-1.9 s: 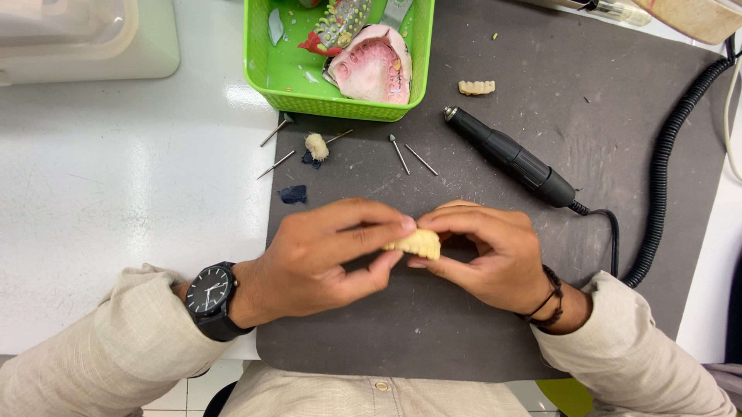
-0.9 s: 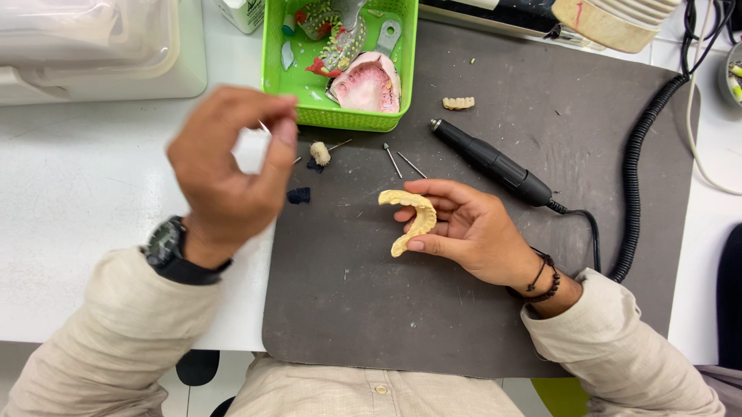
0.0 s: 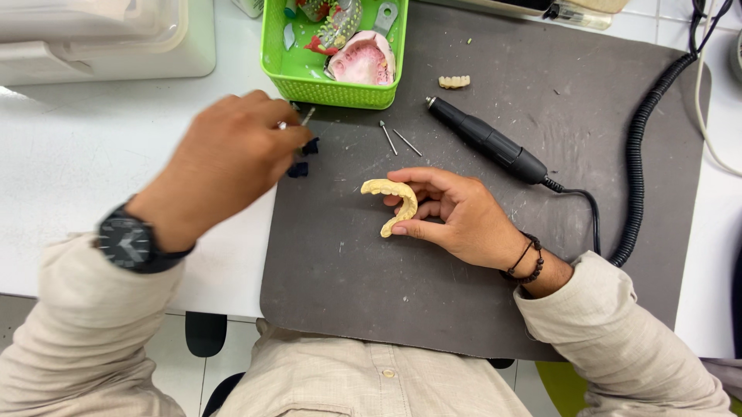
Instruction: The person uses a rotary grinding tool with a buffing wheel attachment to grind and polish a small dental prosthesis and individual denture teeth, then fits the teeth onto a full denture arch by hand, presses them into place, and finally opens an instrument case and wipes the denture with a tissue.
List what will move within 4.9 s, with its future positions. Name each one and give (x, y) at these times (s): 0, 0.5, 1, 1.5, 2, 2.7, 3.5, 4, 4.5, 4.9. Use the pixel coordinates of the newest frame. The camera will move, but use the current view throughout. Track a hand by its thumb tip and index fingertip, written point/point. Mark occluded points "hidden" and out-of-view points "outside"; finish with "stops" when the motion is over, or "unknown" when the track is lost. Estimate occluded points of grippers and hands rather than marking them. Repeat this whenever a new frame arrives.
yellow dental arch model: (402, 202) (400, 201) (400, 201) (401, 199) (406, 192) (395, 193) (395, 162) (385, 152) (380, 158) (397, 174)
fluffy buffing wheel bit: (290, 124) hidden hidden hidden (225, 114) stops
thin pointed metal bur: (283, 135) (283, 135) (271, 94) (248, 89) stops
left hand: (285, 150)/(300, 140) (269, 151)/(278, 126) (271, 117)/(265, 110) (279, 129)/(274, 124) (357, 181)/(362, 160) (379, 204)/(385, 178) (371, 169)/(376, 124) (360, 152)/(370, 113) (350, 151)/(351, 128) (365, 187)/(376, 147)
right hand: (399, 227)/(388, 176) (397, 227)/(385, 177) (398, 228)/(384, 178) (399, 226)/(386, 176) (401, 219)/(394, 170) (393, 197)/(396, 168) (397, 190)/(392, 148) (394, 189)/(387, 148) (379, 206)/(383, 136) (390, 186)/(400, 155)

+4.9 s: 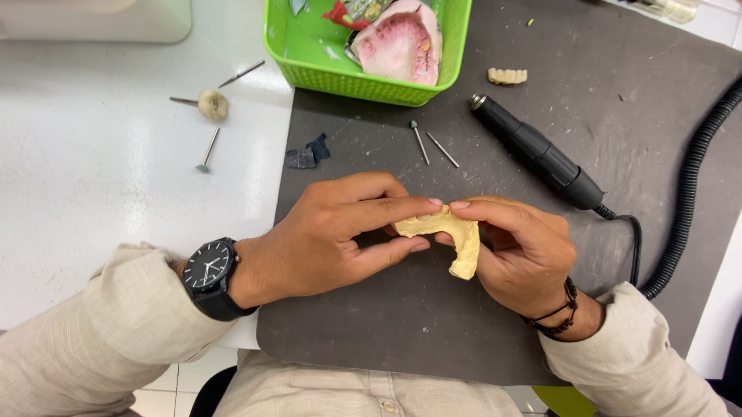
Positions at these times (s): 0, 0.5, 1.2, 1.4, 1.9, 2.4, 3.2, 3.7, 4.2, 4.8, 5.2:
yellow dental arch model: (456, 233) (455, 247) (413, 225) (408, 243) (418, 226) stops
small denture tooth: hidden hidden hidden hidden (426, 266) (434, 275) (428, 287) (425, 285) (437, 282) (436, 300) (436, 302)
left hand: (416, 251)/(439, 205) (421, 249)/(439, 211) (386, 222)/(399, 192) (400, 232)/(408, 199) (420, 285)/(423, 246) (423, 295)/(435, 260) (421, 305)/(422, 272) (416, 305)/(417, 273) (424, 289)/(431, 270) (418, 304)/(439, 287) (419, 307)/(434, 289)
right hand: (438, 238)/(458, 204) (435, 247)/(465, 214) (430, 232)/(423, 209) (417, 221)/(425, 207) (445, 268)/(429, 252) (454, 272)/(439, 269) (428, 306)/(439, 286) (425, 303)/(442, 283) (436, 288)/(447, 266) (446, 305)/(451, 296) (451, 306)/(453, 297)

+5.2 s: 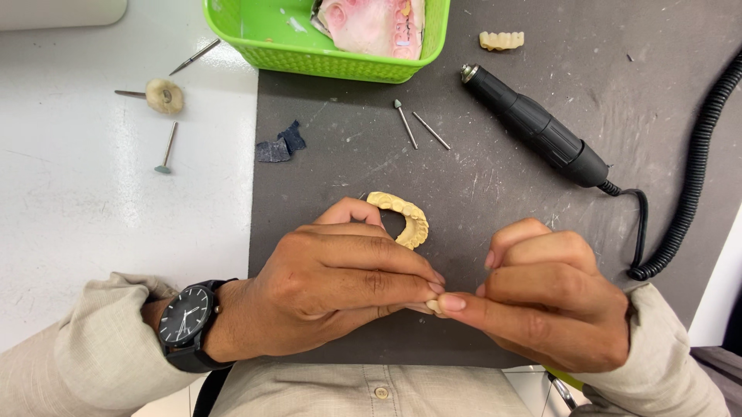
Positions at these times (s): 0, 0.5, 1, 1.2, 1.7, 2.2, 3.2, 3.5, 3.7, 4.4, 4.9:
right hand: (451, 305)/(453, 301) (447, 299)/(444, 300) (440, 309)/(459, 301) (454, 309)/(455, 299) (439, 311)/(450, 295) (435, 323)/(448, 297) stops

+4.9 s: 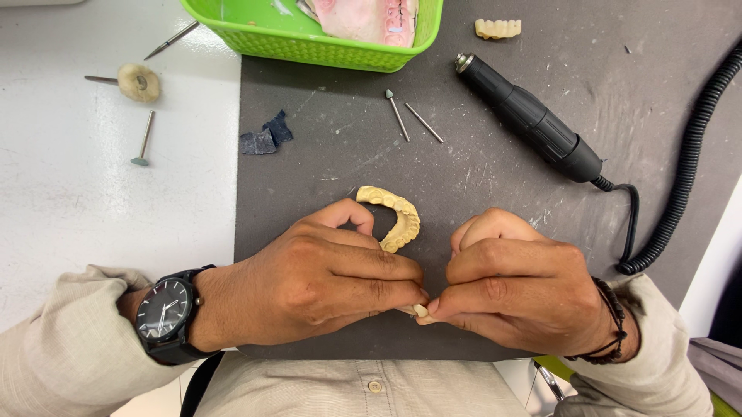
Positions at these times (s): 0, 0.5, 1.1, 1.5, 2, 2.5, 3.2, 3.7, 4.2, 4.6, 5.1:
yellow dental arch model: (405, 214) (405, 214) (405, 214) (405, 214) (405, 214) (409, 218) (413, 243) (397, 239) (402, 233) (403, 233) (408, 234)
small denture tooth: (420, 310) (420, 312) (422, 310) (423, 296) (373, 251) (415, 266) (448, 195) (392, 219) (389, 220) (389, 221) hidden
left hand: (399, 317)/(418, 304) (400, 320)/(421, 304) (403, 320)/(421, 301) (403, 308)/(413, 287) (368, 262)/(361, 251) (398, 282)/(408, 262) (384, 240)/(410, 184) (380, 237)/(405, 170) (376, 233)/(402, 170) (375, 231)/(404, 172) (378, 239)/(404, 172)
right hand: (424, 328)/(435, 304) (424, 327)/(438, 304) (430, 327)/(439, 304) (432, 316)/(461, 295) (407, 254)/(421, 227) (415, 271)/(421, 251) (447, 197)/(451, 178) (396, 226)/(404, 209) (390, 230)/(398, 203) (391, 229)/(400, 208) (415, 221)/(413, 205)

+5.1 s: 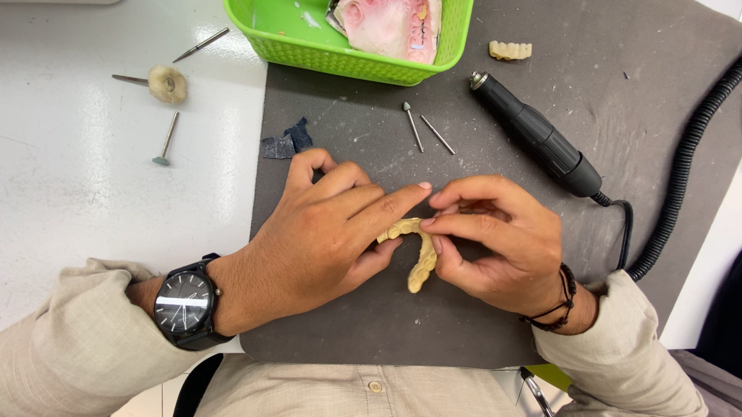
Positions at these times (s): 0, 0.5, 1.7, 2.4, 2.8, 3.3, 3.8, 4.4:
yellow dental arch model: (423, 243) (421, 242) (424, 241) (452, 243) (461, 257) (472, 278) (469, 272) (472, 269)
small denture tooth: hidden hidden hidden (431, 217) (436, 235) hidden hidden hidden
left hand: (396, 248)/(426, 185) (398, 249)/(433, 176) (397, 249)/(427, 187) (407, 259)/(421, 219) (421, 280)/(431, 236) (424, 304)/(441, 245) (424, 298)/(440, 244) (428, 275)/(436, 236)
right hand: (431, 231)/(432, 216) (421, 230)/(430, 214) (409, 238)/(408, 216) (425, 242)/(449, 199) (430, 264)/(451, 213) (438, 286)/(455, 230) (439, 282)/(456, 229) (438, 264)/(460, 218)

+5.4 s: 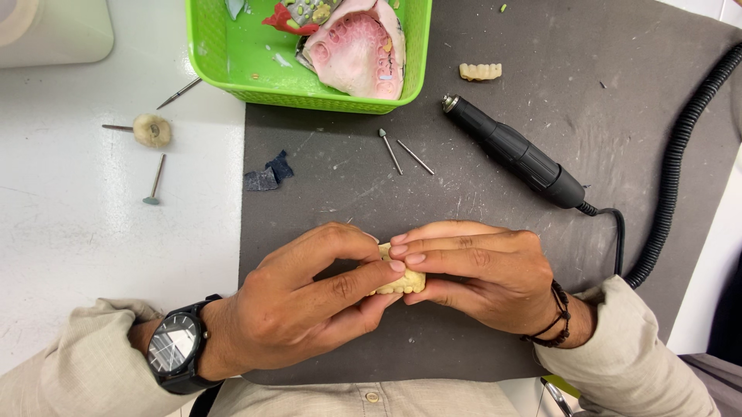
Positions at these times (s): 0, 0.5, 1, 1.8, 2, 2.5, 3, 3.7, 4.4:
yellow dental arch model: (403, 278) (403, 273) (432, 264) (413, 287) (412, 291) (410, 292) (413, 306) (413, 312) (398, 296)
left hand: (386, 290)/(398, 262) (386, 284)/(397, 249) (397, 315)/(412, 294) (389, 318)/(412, 307) (391, 322)/(412, 309) (389, 324)/(417, 298) (394, 339)/(411, 314) (395, 332)/(415, 292) (383, 311)/(404, 289)
right hand: (405, 297)/(409, 251) (410, 296)/(415, 245) (412, 313)/(434, 222) (418, 294)/(423, 264) (418, 300)/(423, 267) (420, 302)/(428, 265) (417, 320)/(431, 280) (408, 332)/(416, 298) (401, 309)/(410, 292)

